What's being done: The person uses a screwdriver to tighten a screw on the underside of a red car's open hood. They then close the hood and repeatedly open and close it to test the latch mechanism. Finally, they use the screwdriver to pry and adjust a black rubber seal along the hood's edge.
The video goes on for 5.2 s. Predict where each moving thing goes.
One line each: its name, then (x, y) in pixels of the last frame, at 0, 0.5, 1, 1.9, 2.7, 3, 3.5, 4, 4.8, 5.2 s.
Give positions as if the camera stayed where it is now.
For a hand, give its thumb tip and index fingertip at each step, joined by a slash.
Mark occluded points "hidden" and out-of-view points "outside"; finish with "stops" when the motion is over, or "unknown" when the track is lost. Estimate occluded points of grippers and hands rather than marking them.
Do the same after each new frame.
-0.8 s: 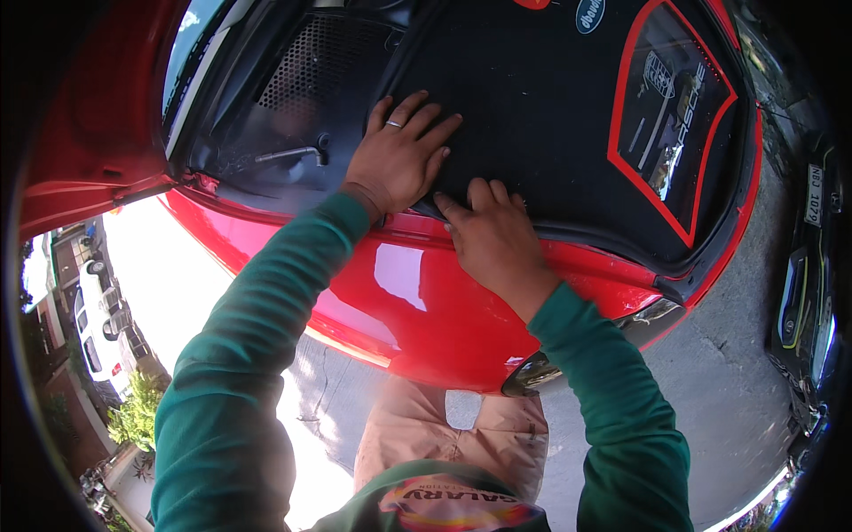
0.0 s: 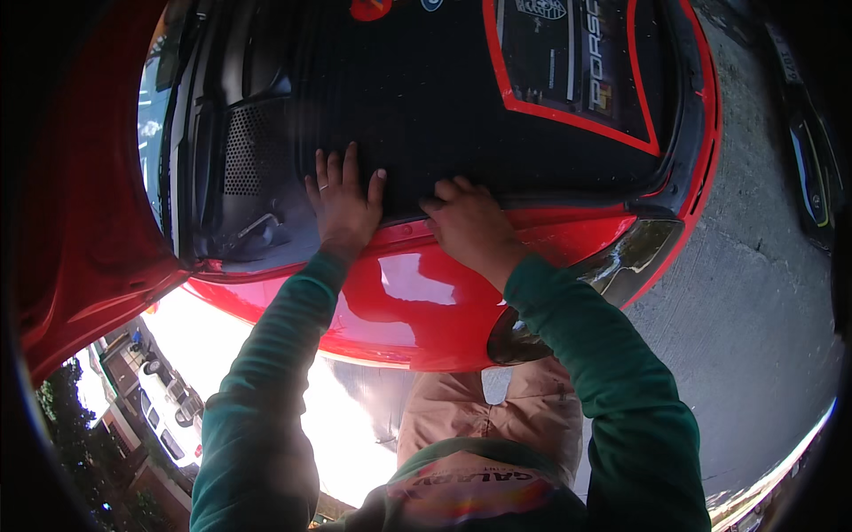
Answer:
black rubber seal: (513, 201) (538, 200) (603, 192) (589, 187) (647, 182) (644, 180) (646, 198) (657, 205) (637, 182) (625, 174)
left hand: (383, 173)/(359, 142) (403, 172)/(395, 136) (451, 170)/(453, 133) (517, 155)/(514, 122) (588, 186)/(594, 147) (601, 197)/(607, 170) (640, 202)/(637, 188) (648, 207)/(639, 195) (627, 188)/(620, 177) (624, 179)/(624, 170)
right hand: (443, 215)/(438, 206) (530, 207)/(526, 185) (618, 206)/(614, 185) (597, 196)/(594, 180) (666, 162)/(662, 176) (660, 164)/(660, 169) (653, 178)/(656, 194) (654, 180)/(663, 204) (649, 174)/(644, 189) (687, 203)/(677, 199)

